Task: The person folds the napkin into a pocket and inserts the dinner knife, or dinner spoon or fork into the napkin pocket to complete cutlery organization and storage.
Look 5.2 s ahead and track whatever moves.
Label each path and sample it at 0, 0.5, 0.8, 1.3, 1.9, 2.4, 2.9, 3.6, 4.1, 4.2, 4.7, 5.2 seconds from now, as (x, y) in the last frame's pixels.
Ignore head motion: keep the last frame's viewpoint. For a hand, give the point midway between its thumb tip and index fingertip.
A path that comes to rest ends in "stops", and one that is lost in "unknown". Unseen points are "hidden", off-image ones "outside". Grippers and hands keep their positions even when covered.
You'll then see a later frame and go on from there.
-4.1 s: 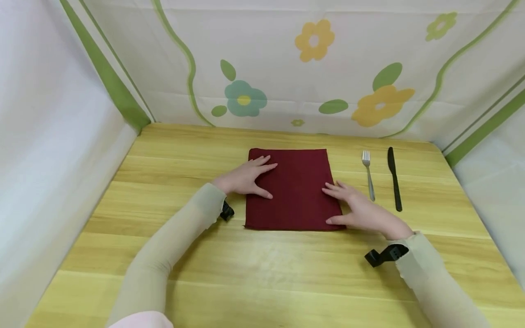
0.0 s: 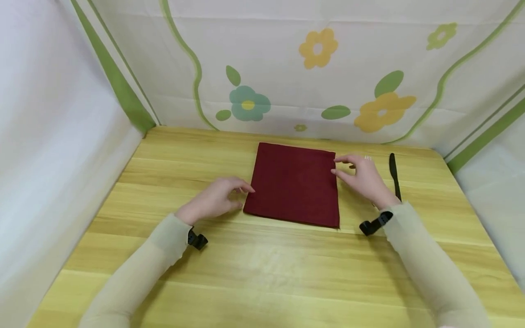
left hand: (247, 200) (248, 211) (249, 208) (254, 195) (250, 204) (252, 201) (254, 195) (251, 188) (253, 178) (254, 176) (251, 174) (250, 180)
right hand: (335, 166) (326, 218) (324, 227) (321, 227) (324, 212) (325, 211) (325, 215) (336, 199) (335, 188) (334, 186) stops

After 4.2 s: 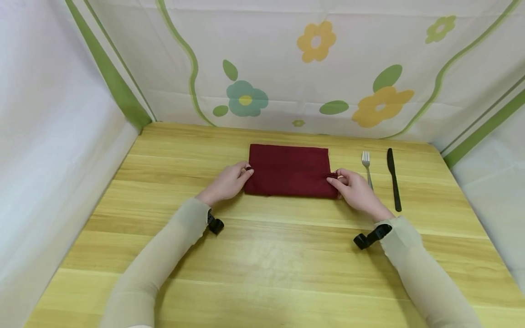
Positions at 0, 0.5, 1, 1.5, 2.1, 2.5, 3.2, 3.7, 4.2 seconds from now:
left hand: (252, 172) (250, 170) (248, 176) (249, 174) (250, 172) (258, 196) (258, 171) (253, 143) unknown
right hand: (332, 181) (331, 179) (328, 182) (328, 181) (331, 176) (321, 188) (326, 171) (325, 146) unknown

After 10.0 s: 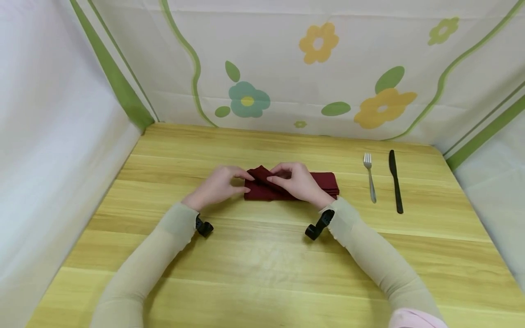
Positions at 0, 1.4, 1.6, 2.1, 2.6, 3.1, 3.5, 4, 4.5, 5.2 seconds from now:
dark red cloth napkin: (279, 189) (284, 193) (280, 194) (282, 193) (303, 180) (304, 177) (265, 184) (281, 186) (294, 187) (293, 189)
left hand: (251, 185) (251, 185) (251, 185) (250, 183) (252, 185) (253, 179) (251, 177) (260, 181) (266, 197) (264, 195)
right hand: (268, 178) (261, 182) (260, 185) (259, 185) (258, 189) (260, 193) (266, 196) (289, 194) (328, 196) (330, 199)

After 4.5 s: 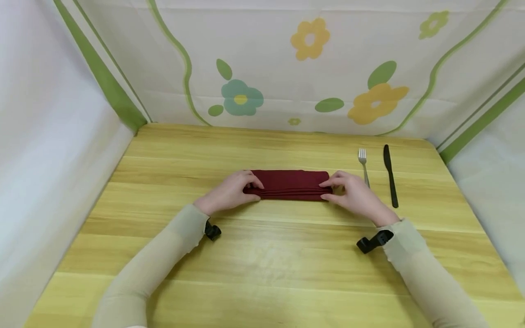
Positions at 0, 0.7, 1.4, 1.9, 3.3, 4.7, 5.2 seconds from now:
left hand: (261, 195) (258, 193) (254, 194) (244, 196) (244, 168) (259, 194) (250, 187)
right hand: (323, 193) (325, 196) (325, 206) (320, 202) (328, 177) (311, 189) (313, 189)

